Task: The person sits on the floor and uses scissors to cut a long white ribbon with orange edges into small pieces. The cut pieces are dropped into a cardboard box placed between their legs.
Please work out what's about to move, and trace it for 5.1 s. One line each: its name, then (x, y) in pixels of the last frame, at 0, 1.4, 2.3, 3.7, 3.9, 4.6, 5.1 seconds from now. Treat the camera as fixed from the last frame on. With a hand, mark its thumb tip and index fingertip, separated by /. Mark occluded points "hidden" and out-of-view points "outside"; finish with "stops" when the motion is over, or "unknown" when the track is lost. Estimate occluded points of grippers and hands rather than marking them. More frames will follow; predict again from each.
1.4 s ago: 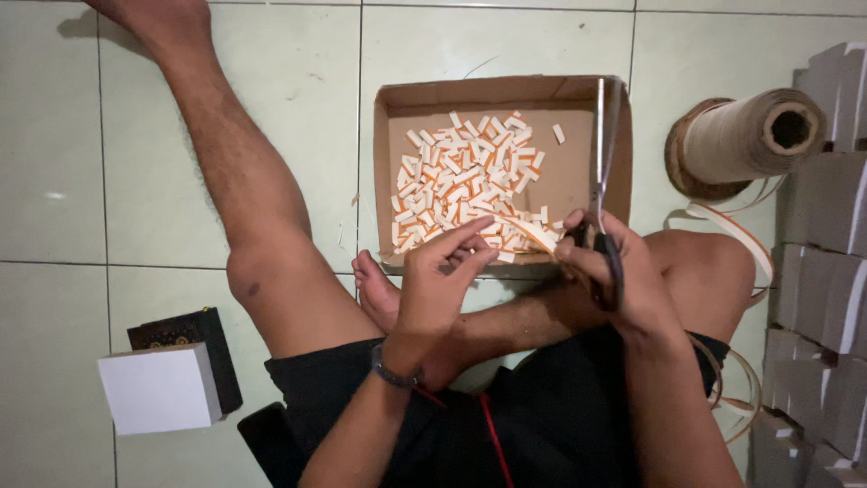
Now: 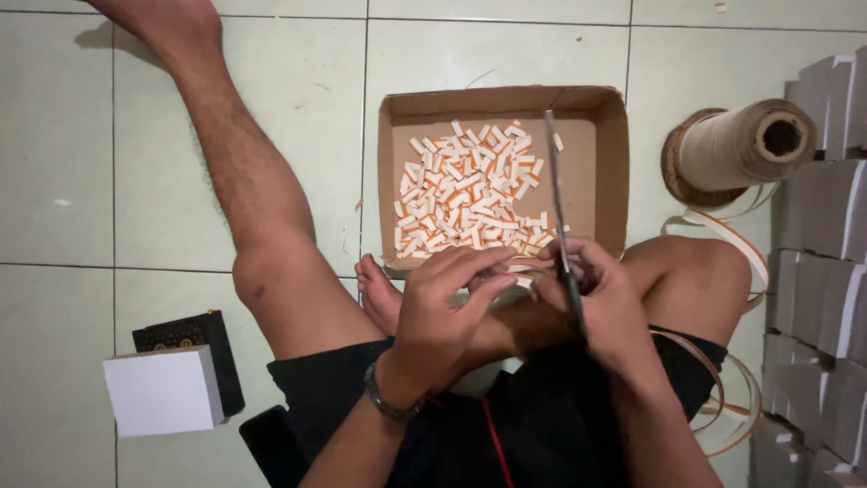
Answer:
black-handled scissors: (564, 251) (533, 357) (555, 367) stops
long white ribbon with orange edge: (531, 266) (621, 309) (734, 339) (738, 324) (740, 324) (743, 318) (747, 325)
small cut ribbon piece: (523, 282) (461, 279) (468, 265) (533, 277) (533, 277) (535, 286) (545, 292)
left hand: (516, 276)/(518, 250) (450, 275)/(451, 266) (490, 265)/(493, 259) (522, 282)/(525, 273) (519, 280)/(526, 276) (530, 291)/(539, 276) (535, 294)/(547, 297)
right hand: (530, 281)/(540, 252) (557, 384)/(552, 339) (569, 247)/(545, 216) (566, 285)/(554, 273) (566, 286)/(551, 274) (560, 293)/(557, 287) (566, 301)/(557, 288)

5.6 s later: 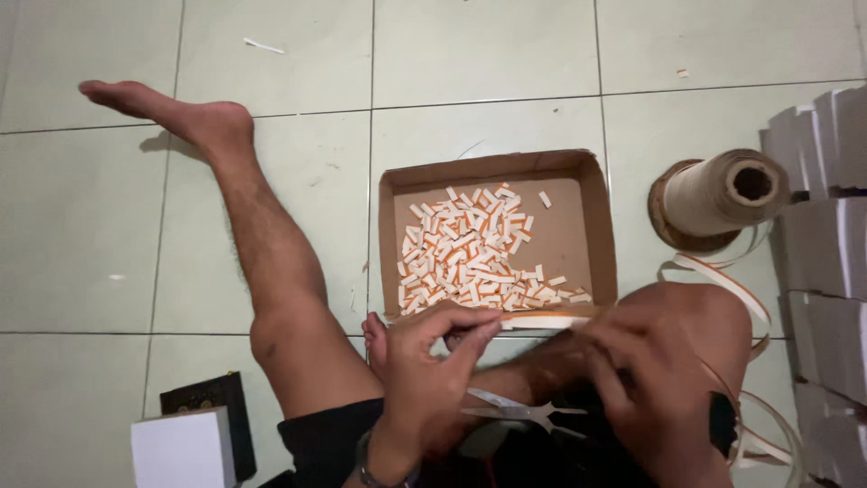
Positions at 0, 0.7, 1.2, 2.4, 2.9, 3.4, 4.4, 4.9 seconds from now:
black-handled scissors: (536, 413) (553, 398) (513, 359) (515, 346) (517, 344) (517, 346) (518, 314) (516, 275)
long white ribbon with orange edge: (549, 321) (591, 318) (607, 319) (613, 314) (613, 314) (613, 312) (641, 330) (644, 334)
small cut ribbon piece: (504, 325) (483, 316) (491, 321) (503, 321) (505, 321) (507, 323) (483, 289) (469, 302)
left hand: (498, 323)/(503, 323) (472, 318)/(476, 316) (479, 325)/(484, 320) (491, 325)/(495, 317) (493, 323)/(499, 321) (498, 324)/(500, 318) (477, 293)/(485, 287) (466, 299)/(468, 290)
right hand: (587, 344)/(586, 322) (592, 433)/(570, 400) (516, 421)/(486, 387) (515, 418)/(486, 346) (518, 417)/(488, 353) (514, 424)/(493, 337) (500, 349)/(506, 316) (539, 305)/(528, 273)

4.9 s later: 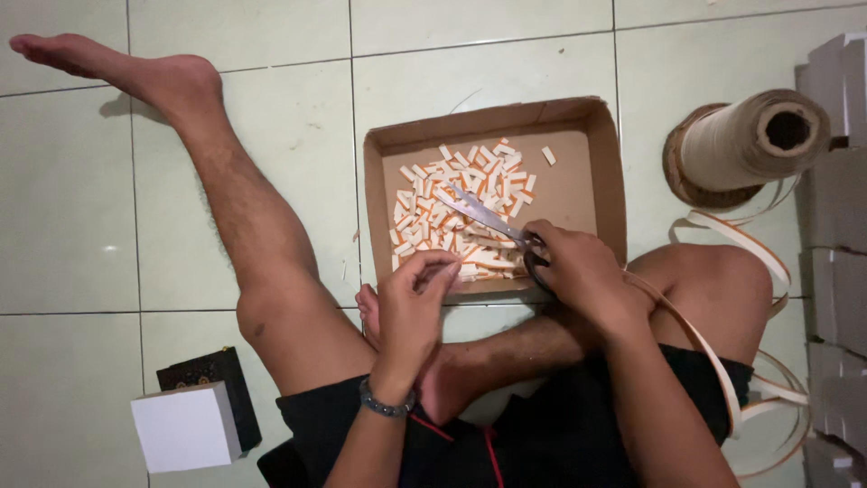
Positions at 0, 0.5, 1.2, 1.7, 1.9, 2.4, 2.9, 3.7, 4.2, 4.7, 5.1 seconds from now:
black-handled scissors: (515, 236) (521, 243) (578, 240) (540, 259) (569, 252) (568, 256) (650, 316) (505, 330) (507, 328) (504, 321) (499, 314)
long white ribbon with orange edge: (653, 293) (667, 306) (520, 283) (676, 309) (685, 319) (686, 322) (531, 287) (620, 298) (614, 290) (614, 293) (610, 285)
small cut ribbon piece: (463, 268) (458, 268) (477, 287) (503, 299) (511, 304) (513, 307) (482, 289) (494, 297) (495, 295) (491, 302) (487, 294)
left hand: (460, 266)/(462, 255) (456, 270)/(452, 260) (465, 284)/(462, 268) (490, 297)/(496, 297) (499, 306)/(496, 278) (502, 306)/(504, 304) (471, 288)/(480, 289) (478, 300)/(491, 303) (482, 302)/(493, 302) (478, 305)/(487, 307) (476, 295)/(484, 294)
right hand: (540, 266)/(529, 231) (544, 272)/(530, 236) (556, 281)/(556, 244) (515, 303)/(523, 256) (525, 303)/(541, 267) (525, 308)/(543, 269) (620, 358)/(593, 309) (493, 393)/(480, 365) (500, 401)/(475, 353) (491, 391)/(479, 353) (495, 387)/(475, 351)

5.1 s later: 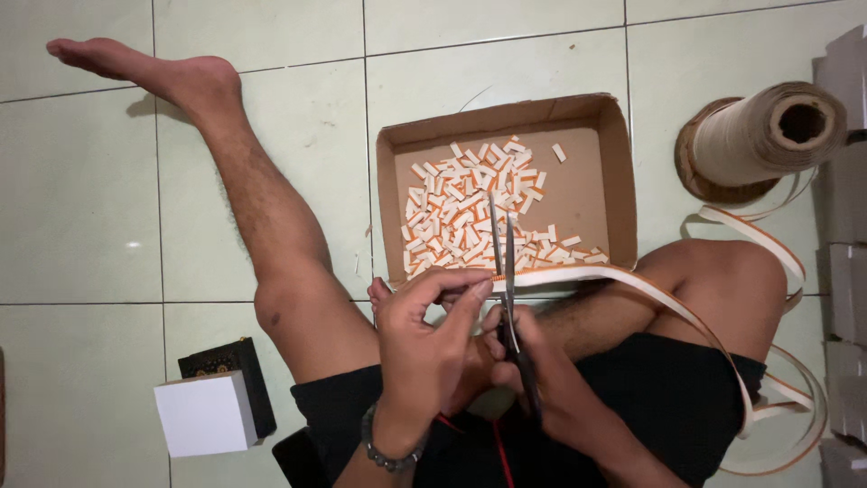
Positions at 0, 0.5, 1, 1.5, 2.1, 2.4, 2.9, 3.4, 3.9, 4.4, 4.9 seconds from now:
black-handled scissors: (508, 304) (545, 231) (547, 256) (570, 253) (555, 230) (599, 222) (598, 239) (613, 246) (583, 253) (598, 260) (596, 268)
long white ribbon with orange edge: (616, 274) (682, 322) (689, 327) (556, 278) (724, 361) (535, 256) (539, 269) (544, 278) (699, 321) (705, 331) (705, 330)
small cut ribbon piece: (496, 283) (481, 269) (480, 264) (525, 311) (534, 292) (505, 271) (503, 270) (516, 280) (532, 292) stops
left hand: (485, 284)/(493, 283) (467, 266)/(470, 241) (469, 262)/(476, 256) (516, 306)/(519, 301) (521, 281)/(533, 287) (485, 267)/(498, 262) (486, 267)/(480, 239) (498, 274)/(501, 268) (524, 285)/(531, 280) (526, 293)/(525, 284) (528, 296)/(528, 289)
right hand: (503, 373)/(484, 340) (552, 270)/(550, 230) (581, 294)/(567, 250) (604, 291)/(582, 244) (542, 268)/(550, 233) (566, 260)/(586, 224) (571, 282)/(587, 238) (581, 287)/(595, 251) (540, 298)/(563, 258) (542, 302)/(566, 264) (543, 309)/(567, 269)

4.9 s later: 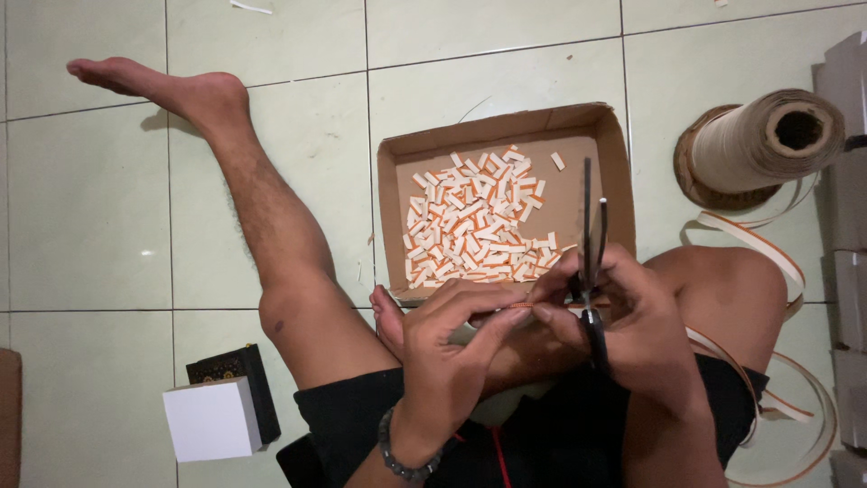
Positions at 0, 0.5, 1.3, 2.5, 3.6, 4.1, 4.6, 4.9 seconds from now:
black-handled scissors: (589, 278) (577, 284) (603, 324) (510, 318) (519, 273) (554, 246) (565, 237) (590, 250)
long white ribbon with orange edge: (702, 340) (707, 343) (573, 276) (619, 284) (633, 281) (684, 317) (526, 264) (517, 267)
small cut ribbon piece: (524, 308) (525, 312) (482, 276) (496, 286) (475, 264) (470, 272) (463, 263) (473, 271)
left hand: (521, 306)/(520, 299) (517, 308)/(529, 302) (470, 277)/(478, 269) (478, 289)/(488, 285) (468, 257)/(475, 244) (462, 260)/(419, 219) (459, 268)/(457, 262) (460, 271)/(463, 268)
right hand: (537, 319)/(560, 279) (540, 324)/(556, 279) (562, 413)/(542, 321) (482, 373)/(482, 338) (492, 305)/(505, 280) (572, 281)/(574, 253) (573, 272)/(570, 237) (567, 283)/(580, 251)

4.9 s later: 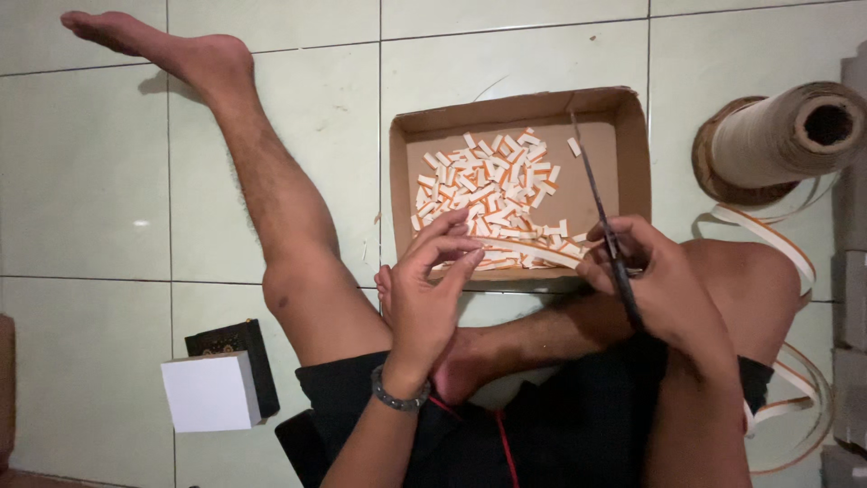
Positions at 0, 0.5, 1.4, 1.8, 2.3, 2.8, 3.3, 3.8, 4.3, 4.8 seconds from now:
black-handled scissors: (608, 237) (592, 246) (595, 237) (601, 244) (602, 258) (601, 269) (616, 272) (536, 349) (526, 303) (526, 300)
long white ribbon with orange edge: (535, 251) (533, 270) (720, 380) (720, 375) (720, 376) (723, 380) (722, 371) (623, 277) (654, 278) (648, 277)
small cut ribbon piece: (490, 253) (520, 276) (529, 294) (532, 297) (533, 301) (533, 303) (532, 293) (502, 261) (520, 268) (521, 269)
left hand: (477, 253)/(481, 250) (504, 272)/(491, 242) (514, 285)/(521, 282) (516, 293)/(523, 288) (518, 297)/(527, 289) (531, 302)/(530, 283) (517, 287)/(525, 287) (487, 260)/(495, 257) (503, 269)/(512, 270) (505, 271)/(513, 269)
right hand: (582, 270)/(597, 238) (557, 277)/(566, 241) (536, 296)/(559, 258) (541, 300)/(563, 258) (544, 303)/(566, 265) (547, 311)/(568, 269) (561, 298)/(591, 246) (527, 408)/(515, 368) (493, 359)/(491, 324) (505, 362)/(492, 305)

